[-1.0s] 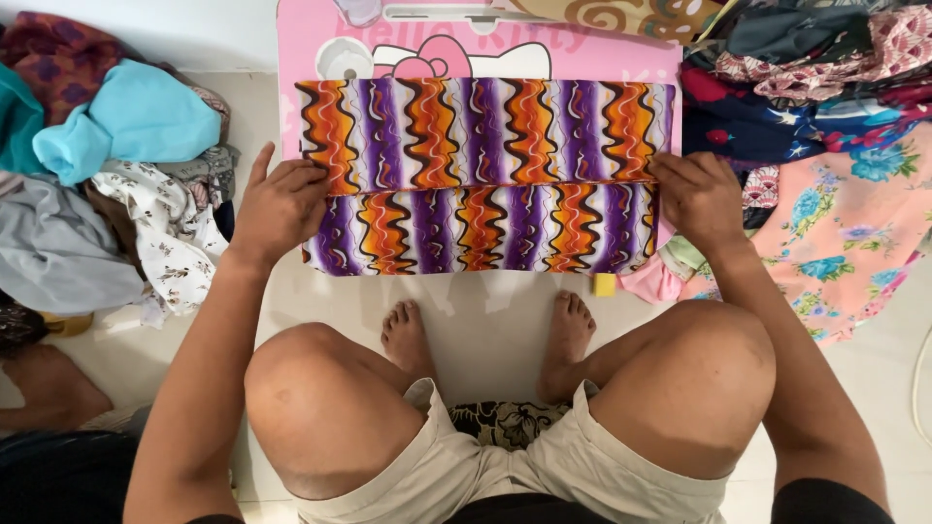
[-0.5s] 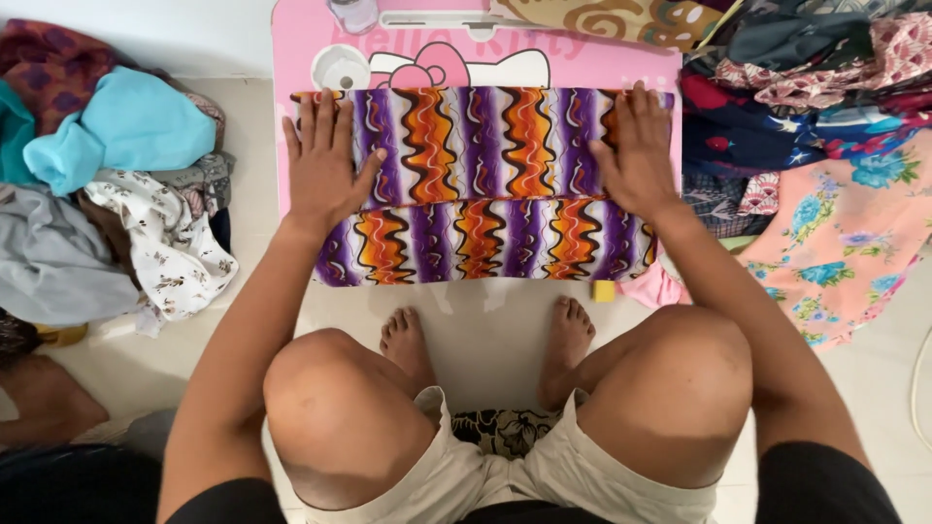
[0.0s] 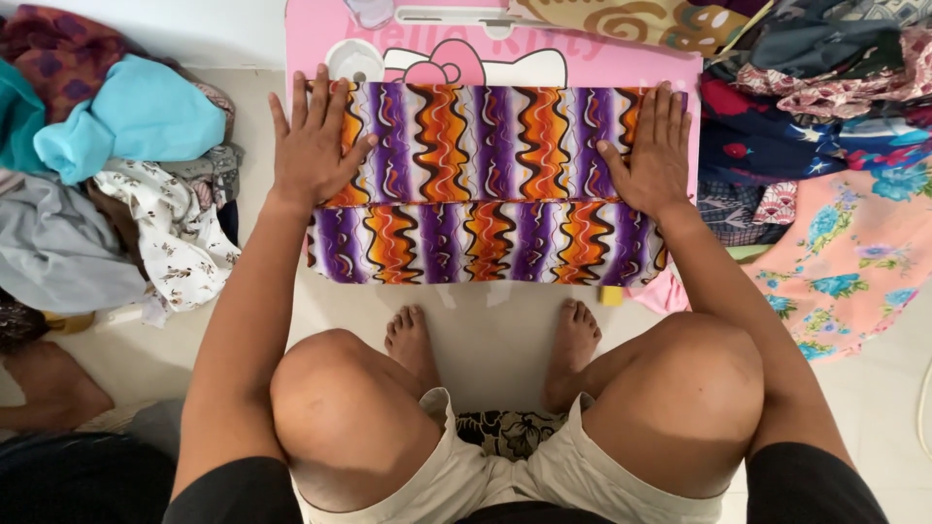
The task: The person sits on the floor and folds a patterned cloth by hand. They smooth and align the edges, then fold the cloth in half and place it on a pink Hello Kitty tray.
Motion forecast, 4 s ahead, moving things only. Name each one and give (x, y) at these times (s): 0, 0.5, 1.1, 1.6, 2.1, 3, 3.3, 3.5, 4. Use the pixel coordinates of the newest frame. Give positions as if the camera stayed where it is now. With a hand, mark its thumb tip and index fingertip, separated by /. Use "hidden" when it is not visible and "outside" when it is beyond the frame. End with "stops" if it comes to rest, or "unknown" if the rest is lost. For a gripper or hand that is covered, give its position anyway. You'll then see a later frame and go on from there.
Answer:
left hand: (372, 135)/(345, 76) (332, 137)/(311, 136) (322, 119)/(315, 122) (329, 129)/(308, 94) (319, 150)/(294, 108) (376, 146)/(346, 92) (375, 185)/(360, 128) (343, 211)/(348, 186) (318, 169)/(322, 162)
right hand: (602, 139)/(653, 88) (659, 160)/(688, 117) (662, 186)/(662, 180) (677, 189)/(674, 183) (676, 193)/(671, 187) (612, 137)/(647, 85) (631, 146)/(646, 106) (640, 208)/(644, 181) (666, 184)/(664, 181)

